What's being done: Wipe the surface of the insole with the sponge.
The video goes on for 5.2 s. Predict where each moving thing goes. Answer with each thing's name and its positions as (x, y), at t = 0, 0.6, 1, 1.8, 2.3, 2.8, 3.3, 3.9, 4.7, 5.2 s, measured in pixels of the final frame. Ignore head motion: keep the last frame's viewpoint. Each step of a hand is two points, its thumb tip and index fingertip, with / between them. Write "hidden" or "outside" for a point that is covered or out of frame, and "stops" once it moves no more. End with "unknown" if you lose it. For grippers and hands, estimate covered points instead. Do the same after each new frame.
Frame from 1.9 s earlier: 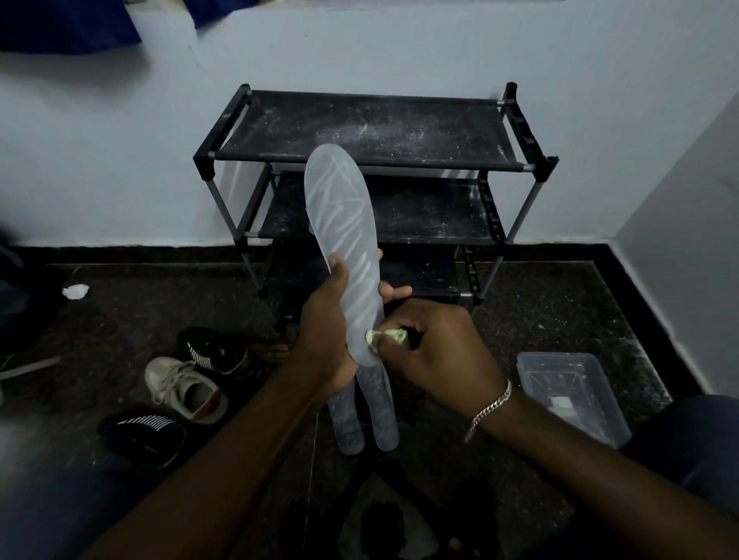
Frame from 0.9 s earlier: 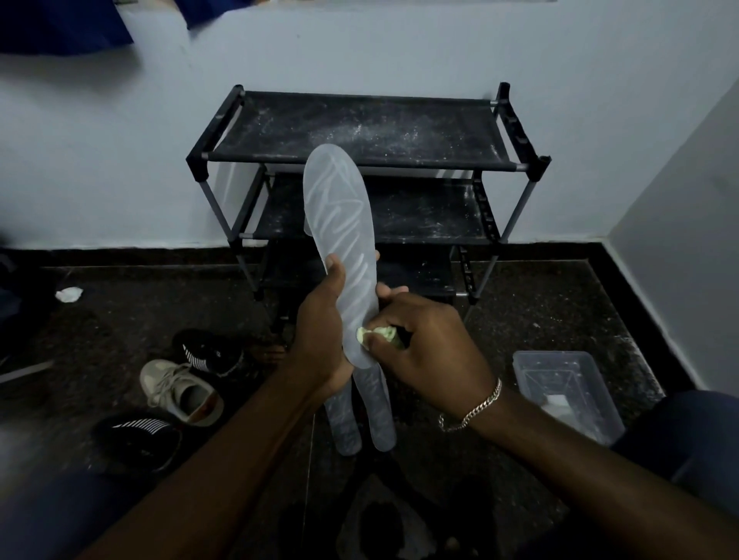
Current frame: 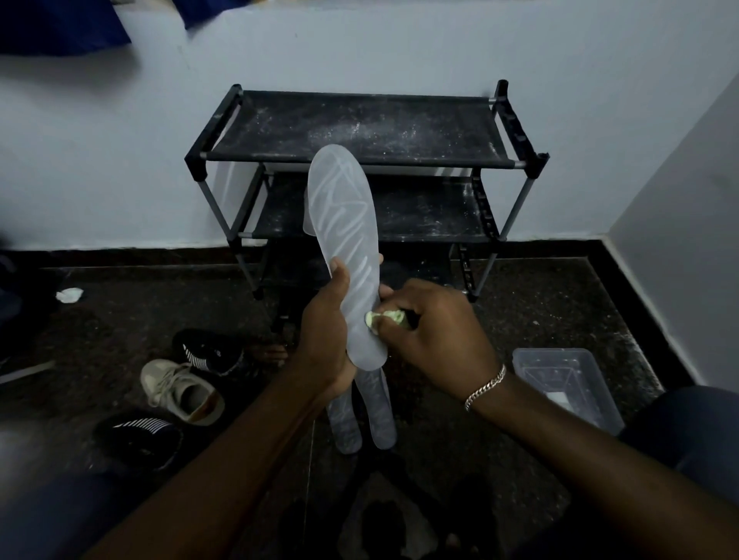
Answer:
small yellow-green sponge: (385, 318) (371, 330) (374, 330) (379, 319) (372, 325) (377, 333) (372, 331) (378, 316) (371, 319) (378, 319)
left hand: (340, 266)/(381, 265) (341, 264)/(381, 263) (335, 262)/(380, 264) (335, 265)/(379, 265) (336, 262)/(385, 262) (333, 259)/(376, 263) (326, 261)/(386, 259) (341, 254)/(390, 256) (342, 265)/(392, 263) (341, 270)/(393, 269)
right hand: (373, 321)/(374, 317) (362, 330)/(361, 328) (365, 328)/(365, 325) (366, 318)/(368, 318) (359, 327)/(360, 327) (364, 331)/(364, 333) (359, 338)/(361, 336) (367, 318)/(366, 316) (360, 320)/(358, 319) (368, 316)/(366, 316)

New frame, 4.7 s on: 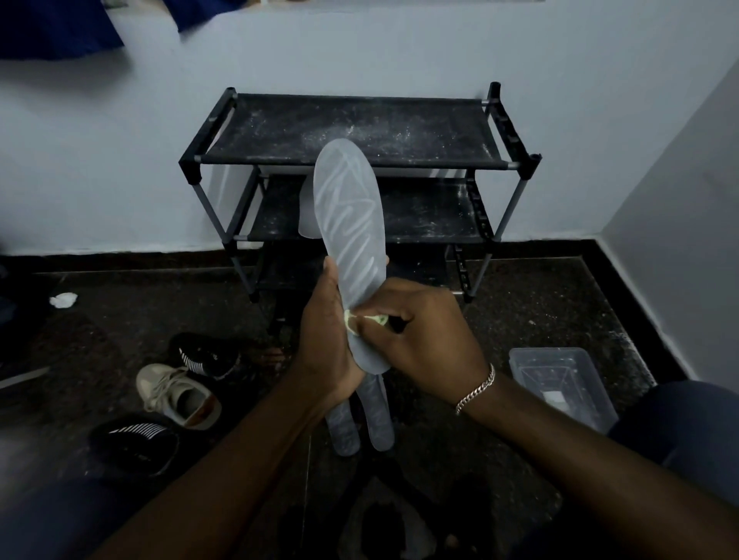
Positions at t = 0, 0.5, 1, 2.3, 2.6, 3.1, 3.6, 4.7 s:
grey insole: (357, 247) (357, 249) (366, 253) (344, 245) (337, 256) (338, 266) stops
left hand: (337, 267)/(386, 264) (336, 271)/(388, 270) (349, 262)/(389, 270) (325, 263)/(390, 280) (306, 253)/(384, 269) (301, 249)/(387, 273) (308, 251)/(390, 277) (306, 253)/(388, 280)
right hand: (356, 321)/(354, 320) (364, 317)/(361, 317) (364, 311)/(360, 312) (371, 319)/(367, 312) (365, 328)/(363, 323) (362, 332)/(359, 321) (370, 326)/(369, 321) (369, 323)/(370, 321)

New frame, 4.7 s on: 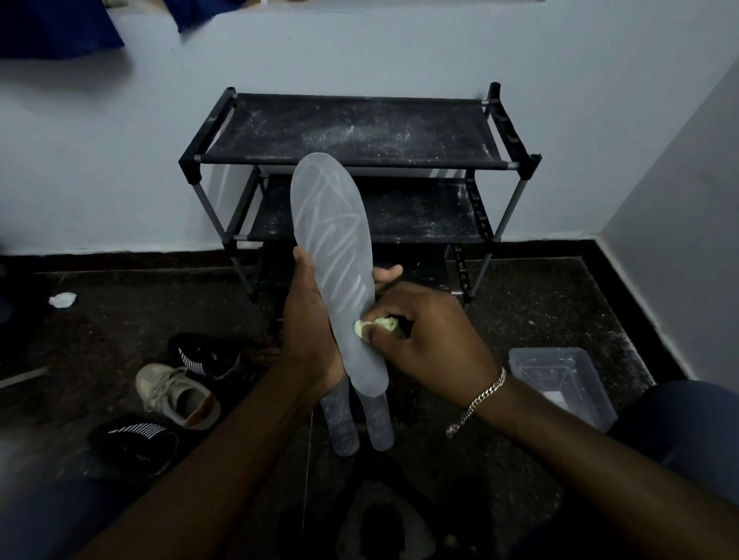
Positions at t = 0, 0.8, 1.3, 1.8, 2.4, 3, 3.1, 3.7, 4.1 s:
grey insole: (341, 266) (347, 270) (353, 273) (352, 272) (358, 277) stops
small yellow-green sponge: (375, 326) (378, 315) (367, 310) (365, 318) (368, 304) (369, 316) (371, 304) (373, 314) (378, 311)
left hand: (306, 253)/(388, 279) (316, 258)/(387, 274) (326, 250)/(379, 271) (317, 255)/(370, 262) (329, 263)/(385, 273) (320, 261)/(374, 263) (324, 263)/(378, 265) (323, 264)/(374, 265) (324, 265)/(374, 269)
right hand: (369, 323)/(370, 321) (369, 314)/(368, 312) (358, 313)/(356, 312) (357, 320)/(356, 321) (356, 309)/(356, 310) (360, 314)/(359, 312) (360, 305)/(360, 306) (363, 314)/(363, 314) (368, 314)/(367, 312)

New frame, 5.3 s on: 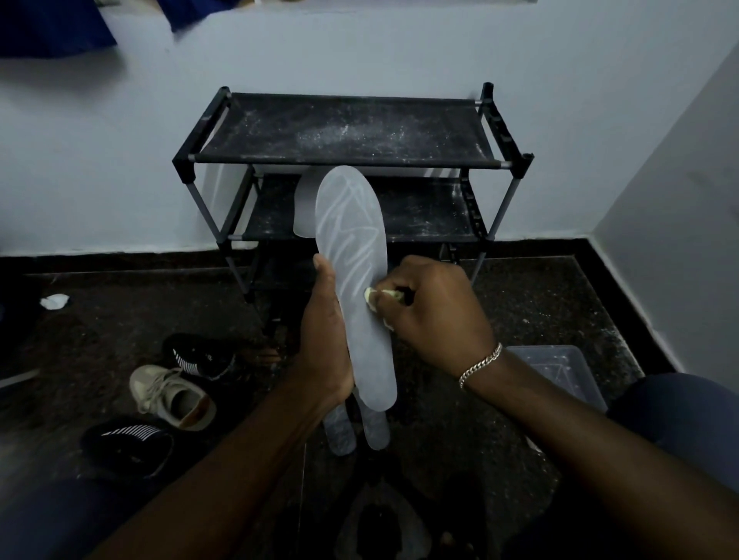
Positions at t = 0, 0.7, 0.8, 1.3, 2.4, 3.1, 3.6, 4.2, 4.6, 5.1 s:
small yellow-green sponge: (382, 296) (386, 297) (381, 295) (376, 317) (375, 294) (382, 284) (371, 300) (371, 287) (366, 291) (363, 302)
left hand: (323, 262)/(373, 265) (323, 262)/(369, 267) (323, 261)/(372, 266) (316, 255)/(368, 267) (318, 262)/(373, 265) (323, 263)/(374, 267) (319, 257)/(376, 266) (357, 253)/(390, 265) (351, 255)/(387, 262) (337, 264)/(390, 270)
right hand: (373, 294)/(377, 300) (376, 295)/(378, 297) (371, 296)/(373, 298) (368, 317)/(369, 319) (370, 298)/(370, 293) (372, 288)/(376, 288) (363, 304)/(362, 301) (362, 288)/(361, 285) (356, 291)/(354, 289) (355, 303)/(352, 302)

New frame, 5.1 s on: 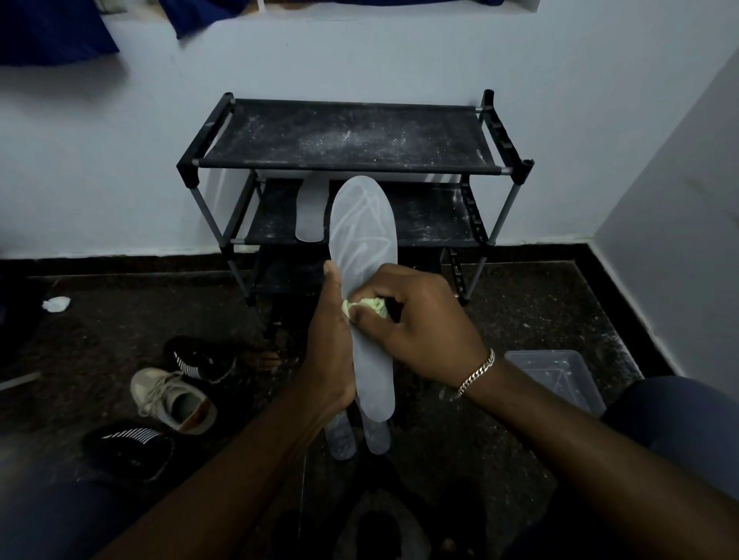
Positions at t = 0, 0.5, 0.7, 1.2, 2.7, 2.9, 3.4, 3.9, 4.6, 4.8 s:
grey insole: (366, 291) (370, 293) (370, 291) (360, 283) (353, 305) (352, 308) (353, 308) (357, 308) (360, 313) (358, 317)
small yellow-green sponge: (365, 306) (370, 300) (369, 299) (379, 290) (372, 290) (366, 308) (377, 295) (367, 298) (378, 286) (370, 305)
left hand: (339, 269)/(392, 275) (336, 273)/(389, 278) (333, 272)/(386, 278) (320, 265)/(374, 271) (306, 253)/(387, 268) (304, 254)/(383, 269) (305, 256)/(383, 270) (310, 257)/(380, 267) (319, 260)/(381, 273) (318, 261)/(380, 277)
right hand: (358, 308)/(355, 306) (362, 300)/(359, 298) (361, 301)/(359, 300) (372, 288)/(373, 284) (370, 294)/(369, 287) (361, 313)/(360, 308) (373, 297)/(369, 293) (363, 304)/(360, 300) (374, 288)/(369, 285) (369, 303)/(365, 299)

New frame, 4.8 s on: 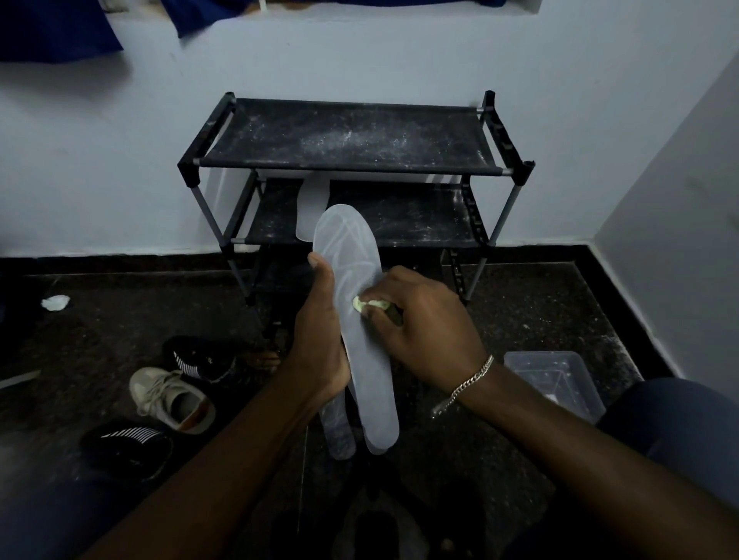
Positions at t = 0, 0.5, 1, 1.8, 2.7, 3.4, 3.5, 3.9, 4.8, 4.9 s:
grey insole: (358, 318) (362, 320) (363, 320) (364, 320) (366, 326) stops
left hand: (319, 261)/(381, 277) (328, 262)/(390, 282) (330, 257)/(391, 280) (346, 253)/(382, 281) (333, 262)/(387, 277) (343, 259)/(384, 279) (364, 254)/(389, 278) (373, 256)/(391, 300) (351, 249)/(387, 275) (331, 265)/(380, 270)
right hand: (369, 303)/(365, 299) (372, 296)/(368, 292) (361, 304)/(360, 301) (352, 303)/(350, 301) (351, 315)/(347, 312) (352, 310)/(347, 306) (358, 304)/(355, 301) (361, 298)/(358, 297) (356, 298)/(354, 296) (356, 306)/(353, 304)

